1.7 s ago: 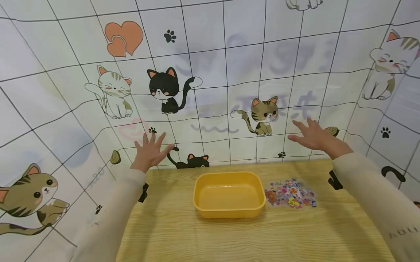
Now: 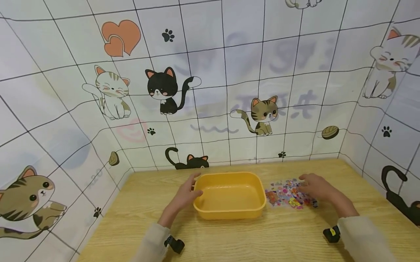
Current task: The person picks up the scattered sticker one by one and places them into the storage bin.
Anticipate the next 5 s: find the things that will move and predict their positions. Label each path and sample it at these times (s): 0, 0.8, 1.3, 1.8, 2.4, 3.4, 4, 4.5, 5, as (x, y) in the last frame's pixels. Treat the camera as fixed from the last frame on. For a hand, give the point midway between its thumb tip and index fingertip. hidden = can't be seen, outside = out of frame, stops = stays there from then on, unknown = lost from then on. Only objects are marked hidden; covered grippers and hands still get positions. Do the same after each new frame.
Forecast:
clear sticker sheet with yellow, orange and pink stickers: (297, 196) (297, 196) (297, 196) (297, 196) (296, 196) (301, 193) (302, 181) (297, 172) (291, 169)
right hand: (302, 183) (304, 186) (304, 189) (304, 189) (305, 189) (311, 187) (313, 173) (309, 164) (304, 161)

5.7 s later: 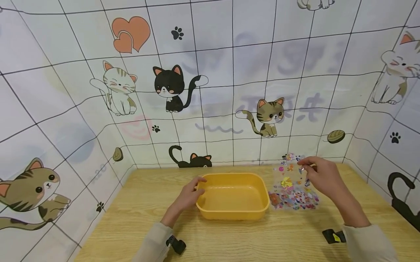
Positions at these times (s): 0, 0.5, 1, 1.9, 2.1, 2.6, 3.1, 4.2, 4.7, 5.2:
clear sticker sheet with yellow, orange and pink stickers: (291, 172) (284, 171) (276, 171) (258, 176) (255, 177) (247, 182) (241, 187) (232, 196) stops
right hand: (304, 164) (297, 164) (286, 164) (267, 167) (262, 168) (253, 174) (244, 177) (238, 186) (241, 189) (245, 194)

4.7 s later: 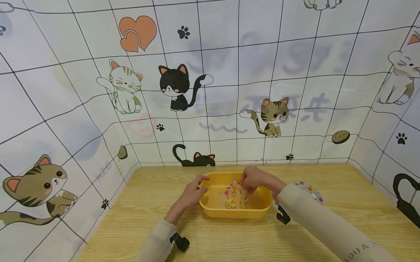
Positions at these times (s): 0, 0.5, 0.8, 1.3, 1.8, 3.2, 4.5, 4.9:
right hand: (245, 188) (249, 194) (247, 193) (245, 190) (266, 174) (308, 183) (313, 194) unknown

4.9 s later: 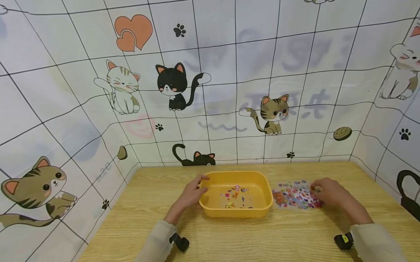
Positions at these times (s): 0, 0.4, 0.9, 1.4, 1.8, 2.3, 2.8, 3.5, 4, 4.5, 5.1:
clear sticker sheet with small multicolored stickers: (301, 196) (301, 196) (301, 196) (301, 195) (303, 195) (304, 194) (304, 193) (302, 190) (301, 187) (300, 183) (299, 180)

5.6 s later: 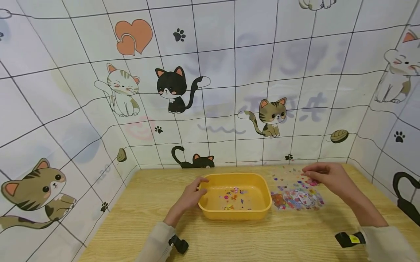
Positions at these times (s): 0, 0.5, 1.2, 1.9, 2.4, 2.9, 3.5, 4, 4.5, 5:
clear sticker sheet with small multicolored stickers: (293, 180) (289, 180) (282, 180) (272, 181) (261, 182) (247, 187) (237, 191) (231, 195) (233, 198) (232, 199)
right hand: (308, 172) (303, 172) (296, 173) (285, 174) (272, 177) (255, 178) (240, 179) (235, 180) (241, 186) (246, 192)

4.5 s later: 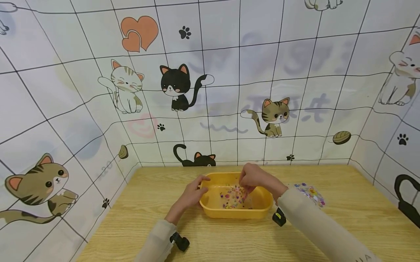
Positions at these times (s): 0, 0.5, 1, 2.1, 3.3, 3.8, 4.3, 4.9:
right hand: (243, 185) (248, 191) (249, 195) (259, 183) (310, 192) (312, 194) (312, 196) (313, 199)

